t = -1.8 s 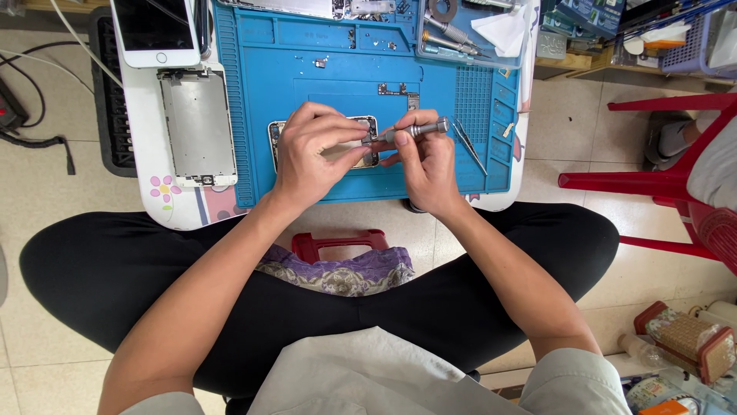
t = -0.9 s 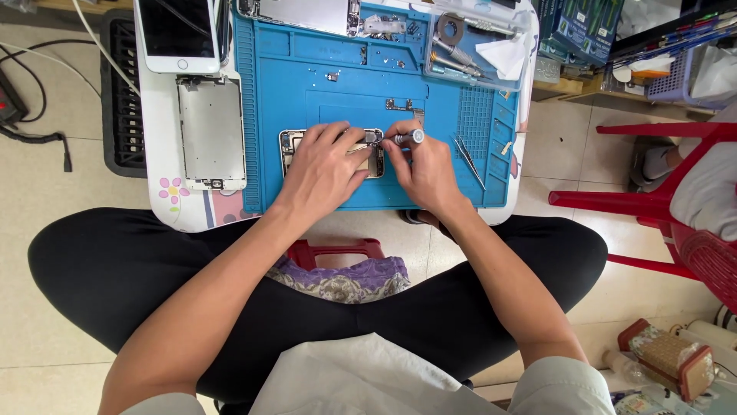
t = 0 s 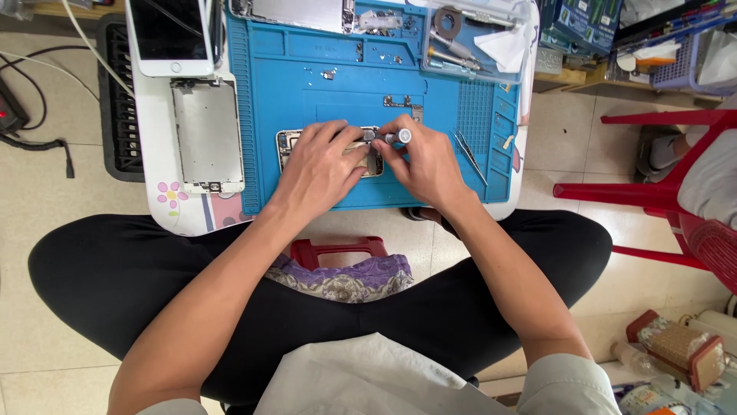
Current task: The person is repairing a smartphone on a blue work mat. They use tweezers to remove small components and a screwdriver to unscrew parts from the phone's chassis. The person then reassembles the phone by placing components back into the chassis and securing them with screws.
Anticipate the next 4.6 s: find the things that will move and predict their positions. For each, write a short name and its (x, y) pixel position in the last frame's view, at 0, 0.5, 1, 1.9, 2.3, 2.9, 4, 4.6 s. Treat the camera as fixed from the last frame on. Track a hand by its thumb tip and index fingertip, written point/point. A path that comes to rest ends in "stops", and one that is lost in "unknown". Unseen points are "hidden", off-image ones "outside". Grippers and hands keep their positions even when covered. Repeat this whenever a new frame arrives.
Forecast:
silver precision screwdriver: (391, 138) (386, 132) hidden hidden hidden hidden (494, 36) (481, 47)
gold phone chassis: (329, 153) (330, 153) (330, 154) (329, 155) (331, 155) (330, 155) (345, 151) (350, 146)
left hand: (360, 168)/(363, 153) (359, 155)/(357, 154) (351, 146)/(348, 141) (363, 146)/(362, 138) (363, 144)/(361, 139) (365, 141)/(362, 141) (382, 134)/(383, 137) (372, 126)/(387, 130)
right hand: (379, 142)/(384, 134) (373, 129)/(376, 118) (383, 125)/(377, 115) (376, 131)/(374, 120) (377, 123)/(371, 118) (374, 129)/(367, 125) (497, 41)/(496, 27) (489, 59)/(486, 46)

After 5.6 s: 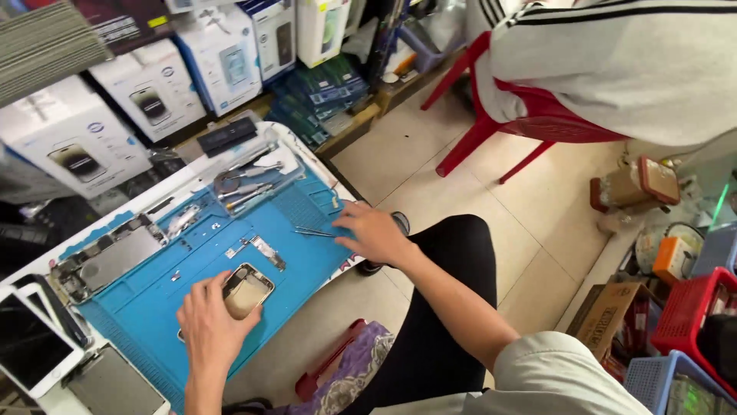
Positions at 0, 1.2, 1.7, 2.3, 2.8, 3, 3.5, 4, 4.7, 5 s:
gold phone chassis: (228, 304) (382, 310) (401, 331) (393, 328) (456, 314) (492, 304) (433, 313) (343, 333) (254, 292) (260, 301)
left hand: (260, 310)/(226, 274) (350, 317)/(332, 280) (368, 345)/(362, 325) (354, 343)/(358, 335) (420, 315)/(421, 308) (455, 307)/(456, 301) (394, 330)/(395, 317) (300, 352)/(309, 340) (219, 294)/(220, 283) (221, 288)/(222, 278)
right hand: (336, 242)/(334, 227) (429, 287)/(423, 304) (446, 325)/(439, 329) (466, 322)/(477, 330) outside unknown

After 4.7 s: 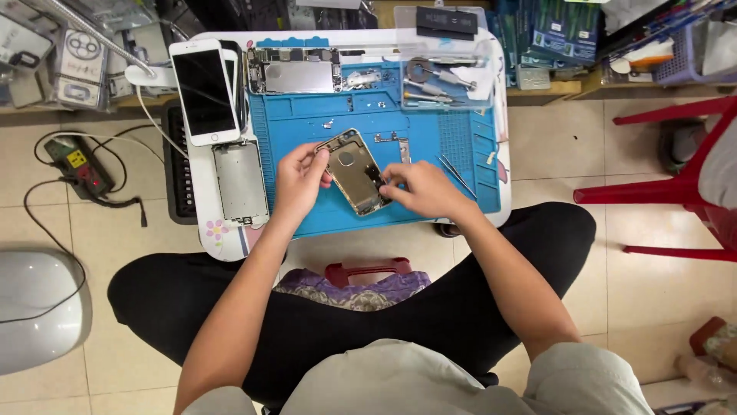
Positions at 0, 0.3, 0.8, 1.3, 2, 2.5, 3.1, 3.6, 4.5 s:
gold phone chassis: (355, 173) (352, 183) (339, 184) stops
L-shaped logic board: (404, 152) (404, 152) (404, 152) (404, 152) (381, 153) (382, 154) (384, 158) (358, 168) (353, 171)
left hand: (327, 154)/(330, 146) (329, 151)/(333, 144) (323, 167)/(318, 143) (328, 175)/(324, 158) (334, 173)/(330, 160) (334, 171)/(329, 156) (345, 170)/(342, 150) (341, 189)/(336, 175) (346, 206)/(345, 203)
right hand: (385, 191)/(385, 188) (411, 161)/(406, 157) (391, 170)/(382, 134) (390, 172)/(386, 144) (387, 170)/(384, 138) (386, 175)/(386, 140) (386, 167)/(390, 146) (359, 174)/(364, 158) (354, 173)/(355, 155)

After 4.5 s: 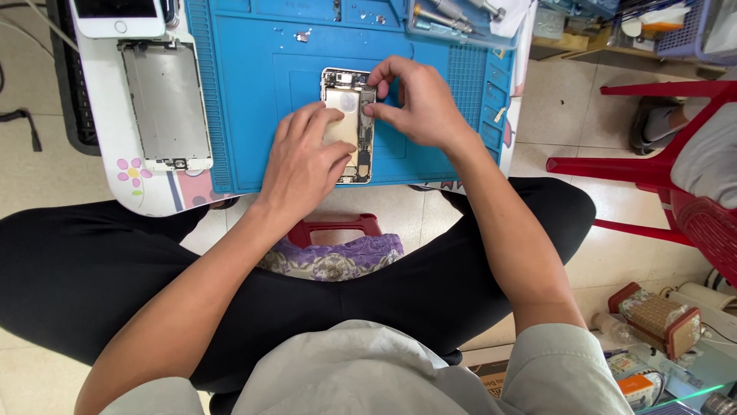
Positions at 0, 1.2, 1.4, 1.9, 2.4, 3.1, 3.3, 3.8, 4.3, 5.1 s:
L-shaped logic board: (367, 111) (368, 111) (368, 109) (369, 108) (365, 108) (368, 109) (368, 109) (368, 110) (370, 109) (324, 66)
left hand: (350, 153)/(349, 150) (353, 146)/(350, 143) (354, 146)/(351, 142) (355, 147)/(358, 132) (355, 146)/(360, 134) (343, 126)/(341, 88) (347, 124)/(340, 85) (348, 126)/(342, 89) (348, 123)/(341, 89) (314, 74)/(325, 60)
right hand: (367, 111)/(373, 87) (370, 115)/(373, 85) (369, 113)/(373, 84) (368, 113)/(370, 85) (361, 115)/(365, 81) (366, 103)/(376, 85) (367, 96)/(376, 83) (367, 87)/(376, 82) (366, 95)/(377, 83) (386, 49)/(360, 44)

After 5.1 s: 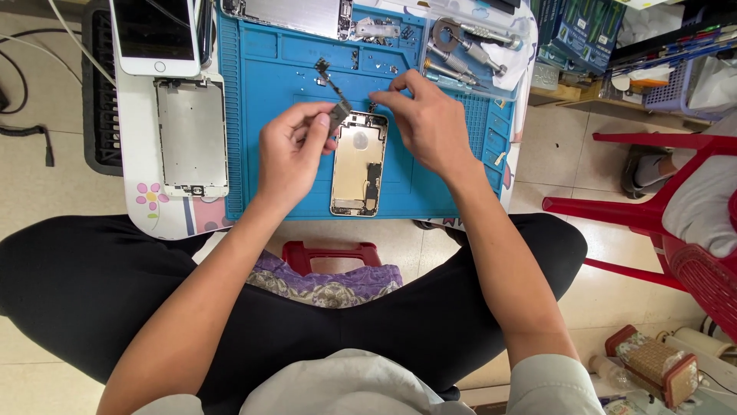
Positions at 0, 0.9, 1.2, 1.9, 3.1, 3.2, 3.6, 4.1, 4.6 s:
L-shaped logic board: (339, 114) (362, 145) (368, 143) (381, 174) (356, 188) stops
tiny dark flex connector: (372, 106) (381, 108) (390, 97) (400, 153) (379, 176) (379, 177) (378, 181) (373, 172) (376, 174)
left hand: (330, 121)/(340, 109) (361, 142)/(367, 148) (366, 147)/(368, 142) (382, 170)/(386, 166) (374, 189)/(382, 177) (374, 189)/(382, 180) (374, 182)/(377, 181) (372, 178)/(370, 181) (372, 181)/(370, 184)
right hand: (396, 102)/(373, 96) (385, 104)/(391, 102) (396, 103)/(395, 102) (406, 156)/(403, 150) (386, 184)/(382, 179) (385, 184)/(381, 179) (381, 179)/(379, 173) (376, 176)/(375, 168) (379, 173)/(375, 173)

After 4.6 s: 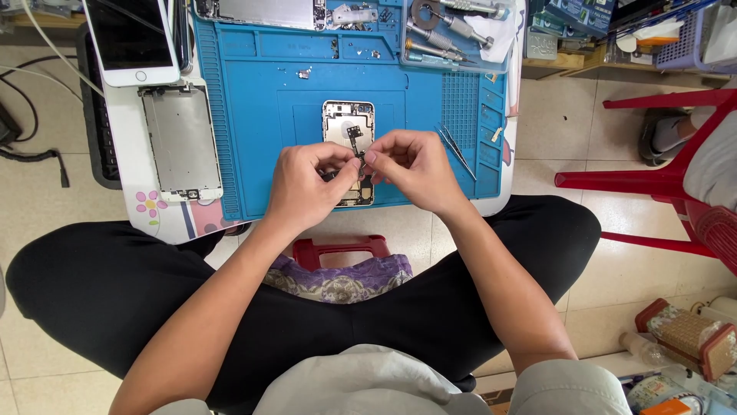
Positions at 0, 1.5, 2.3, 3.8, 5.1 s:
L-shaped logic board: (342, 171) (349, 141) (374, 122) (368, 142) (366, 143)
left hand: (358, 167)/(357, 170) (347, 142)/(351, 138) (337, 117)/(337, 113) (335, 119)/(335, 122) (333, 123)/(338, 122)
right hand: (365, 158)/(362, 158) (368, 146)/(360, 144) (379, 103)/(374, 85) (369, 123)/(364, 109) (368, 123)/(364, 110)

